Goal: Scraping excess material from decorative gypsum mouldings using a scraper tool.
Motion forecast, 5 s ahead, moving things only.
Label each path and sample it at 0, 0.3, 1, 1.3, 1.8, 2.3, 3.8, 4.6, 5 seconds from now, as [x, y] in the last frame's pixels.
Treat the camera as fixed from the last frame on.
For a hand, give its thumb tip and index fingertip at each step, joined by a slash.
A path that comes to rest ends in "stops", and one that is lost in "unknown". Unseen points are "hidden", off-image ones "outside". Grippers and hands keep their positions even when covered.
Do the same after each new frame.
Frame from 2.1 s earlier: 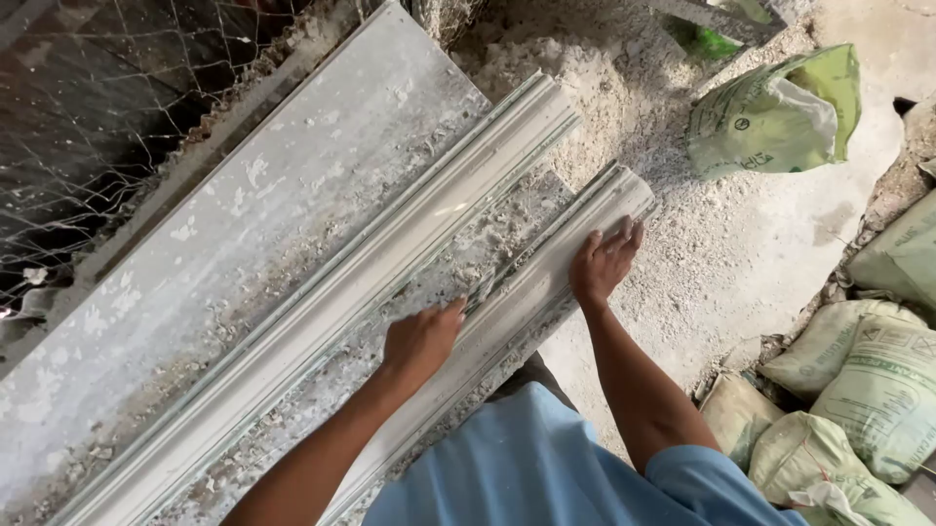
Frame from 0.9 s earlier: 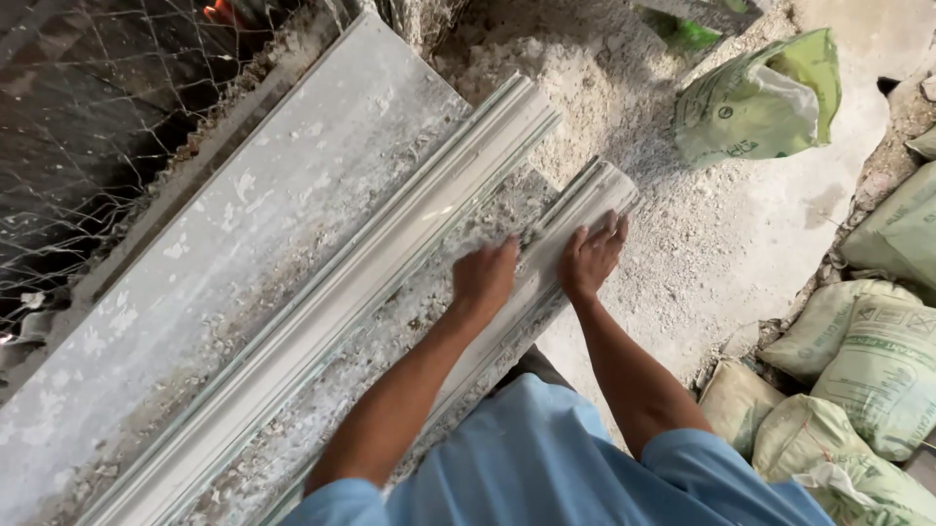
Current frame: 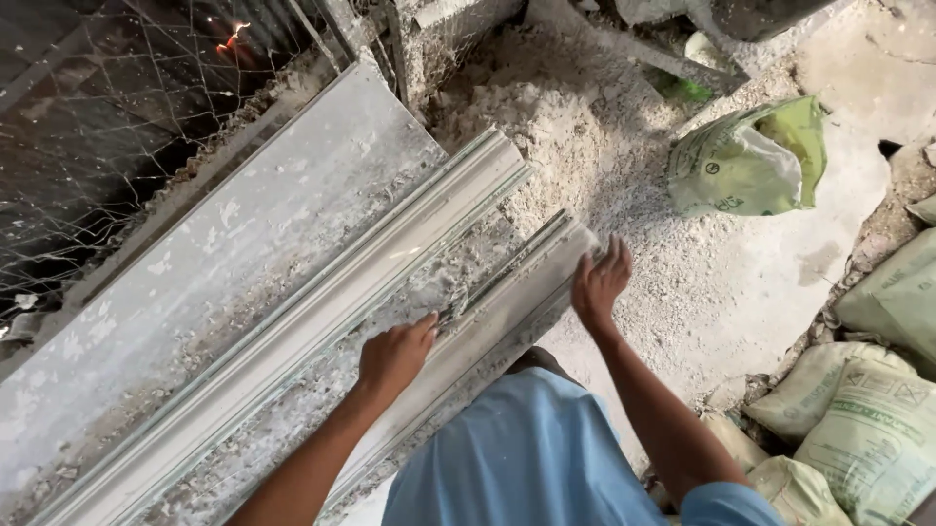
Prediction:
metal scraper with purple handle: [446, 313] [507, 276] [491, 295] [491, 311] [516, 300] [563, 271] [504, 283] [406, 348] [464, 308]
left hand: [435, 330]/[438, 312] [499, 293]/[503, 275] [454, 318]/[480, 294] [467, 333]/[469, 326] [493, 314]/[491, 313] [542, 278]/[535, 280] [494, 301]/[481, 299] [392, 370]/[386, 358] [460, 331]/[452, 329]
right hand: [588, 254]/[615, 237] [584, 234]/[576, 235] [577, 241]/[574, 246] [585, 238]/[572, 242] [580, 248]/[577, 249] [592, 251]/[587, 246] [571, 257]/[566, 242] [561, 251]/[556, 237] [556, 244]/[550, 231]

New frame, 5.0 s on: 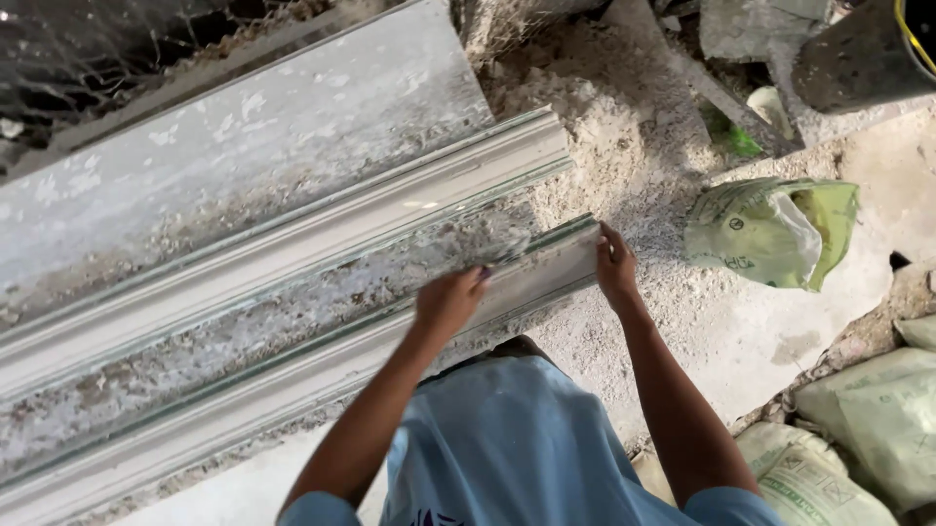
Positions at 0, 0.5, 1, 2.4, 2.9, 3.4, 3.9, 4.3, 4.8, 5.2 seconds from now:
metal scraper with purple handle: [497, 264] [274, 384] [269, 420] [362, 291] [354, 293] [358, 291] [367, 284] [366, 281] [231, 458] outside
left hand: [487, 286]/[477, 281] [273, 403]/[261, 397] [266, 463]/[259, 439] [359, 306]/[356, 291] [345, 306]/[348, 291] [351, 306]/[352, 290] [358, 302]/[358, 287] [357, 306]/[355, 281] [260, 473]/[236, 466] outside
right hand: [603, 235]/[600, 221] [515, 266]/[513, 254] [341, 379]/[338, 370] [420, 307]/[446, 270] [424, 304]/[452, 267] [425, 302]/[449, 264] [420, 302]/[444, 263] [414, 304]/[428, 267] [300, 405]/[317, 396] outside

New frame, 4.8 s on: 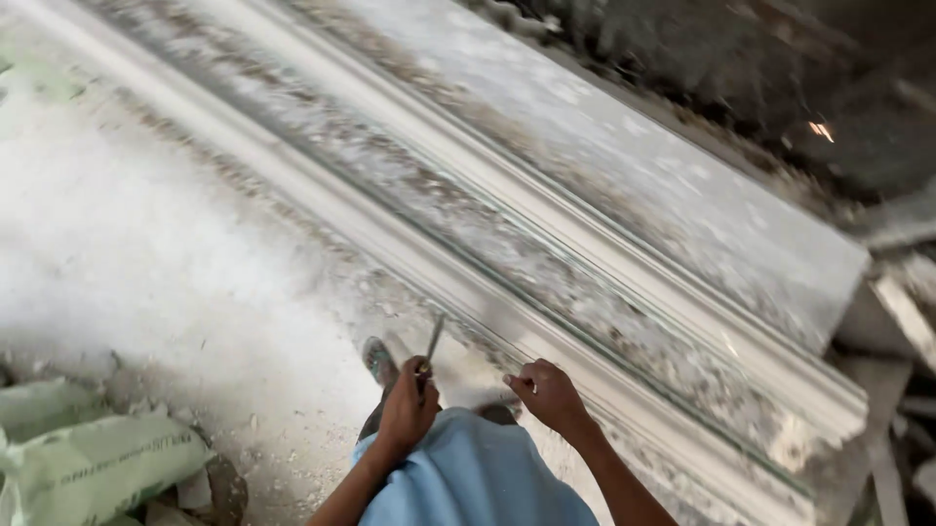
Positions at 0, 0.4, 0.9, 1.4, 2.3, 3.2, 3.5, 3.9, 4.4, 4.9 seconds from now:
metal scraper with purple handle: [430, 351] [248, 383] [33, 315] outside outside outside outside outside outside outside
left hand: [435, 386]/[425, 359] [242, 394]/[250, 397] [30, 322]/[61, 322] outside outside outside outside outside outside outside
right hand: [509, 381]/[522, 389] [331, 355]/[333, 355] [86, 309]/[102, 302] outside outside outside outside outside stops

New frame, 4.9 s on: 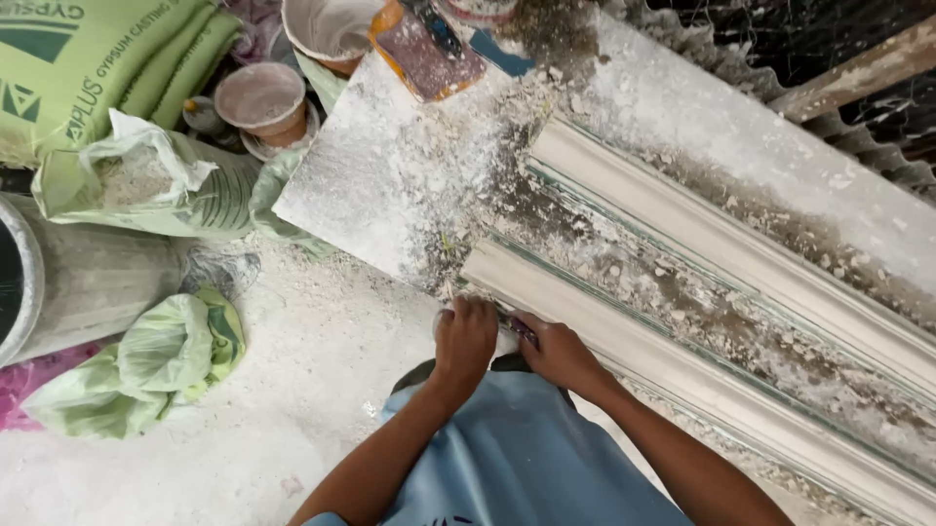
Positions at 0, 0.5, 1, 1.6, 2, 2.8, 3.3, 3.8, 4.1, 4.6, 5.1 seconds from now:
metal scraper with purple handle: [507, 320] [490, 306] [508, 320] [446, 300] [461, 289] [452, 264] [460, 264] [461, 268] [447, 266] [494, 289] [479, 276]
left hand: [482, 314]/[479, 306] [468, 319]/[461, 288] [480, 318]/[480, 305] [448, 338]/[452, 325] [441, 298]/[428, 283] [419, 260]/[439, 263] [423, 259]/[441, 260] [424, 264]/[450, 267] [423, 261]/[441, 263] [457, 277]/[468, 281] [448, 267]/[466, 273]
right hand: [519, 332]/[511, 305] [503, 327]/[498, 300] [517, 336]/[510, 307] [509, 373]/[505, 340] [593, 387]/[592, 371] [556, 345]/[626, 371] stops

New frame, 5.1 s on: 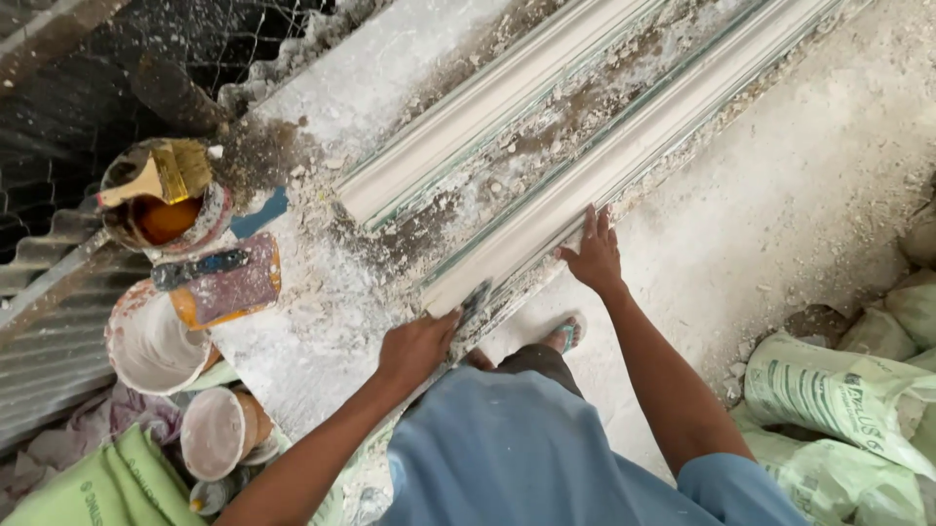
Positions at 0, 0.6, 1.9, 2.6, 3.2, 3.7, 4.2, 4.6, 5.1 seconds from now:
metal scraper with purple handle: [468, 307] [498, 286] [488, 294] [500, 280] [504, 282] [512, 276] [506, 282] [518, 277] [524, 273]
left hand: [449, 332]/[461, 317] [477, 319]/[486, 298] [475, 312]/[484, 295] [476, 305]/[486, 291] [484, 303]/[494, 288] [490, 295]/[499, 281] [484, 304]/[494, 288] [500, 299]/[511, 283] [501, 295]/[511, 279]
right hand: [553, 253]/[594, 205] [552, 255]/[593, 208] [552, 255]/[593, 208] [553, 258]/[594, 210] [553, 262]/[594, 215] [551, 260]/[594, 215] [567, 258]/[610, 222] [565, 258]/[620, 222] [561, 259]/[617, 242]

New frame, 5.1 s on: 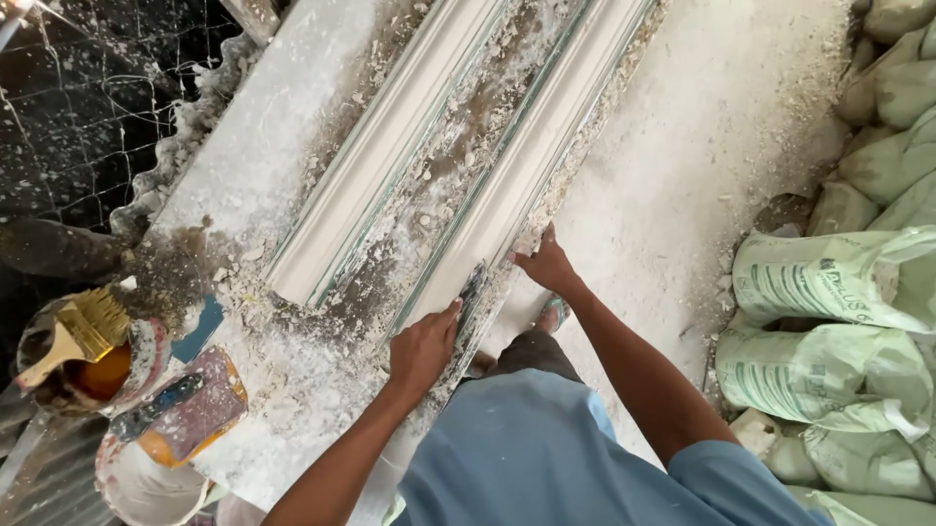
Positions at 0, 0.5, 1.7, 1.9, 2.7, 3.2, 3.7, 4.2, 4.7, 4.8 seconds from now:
metal scraper with purple handle: [469, 291] [475, 275] [492, 252] [475, 275] [536, 175] [521, 262] [564, 210] [555, 186] [579, 152] [561, 175]
left hand: [455, 320]/[459, 301] [460, 304]/[464, 287] [479, 274]/[481, 261] [466, 295]/[469, 280] [524, 188]/[525, 180] [505, 303]/[505, 268] [557, 230]/[552, 206] [558, 198]/[546, 204] [578, 165]/[563, 177] [563, 186]/[546, 203]
right hand: [509, 255]/[557, 218] [515, 252]/[555, 222] [506, 258]/[547, 228] [505, 258]/[546, 228] [512, 264]/[549, 231] [629, 142]/[626, 142] [605, 109]/[633, 61] stops

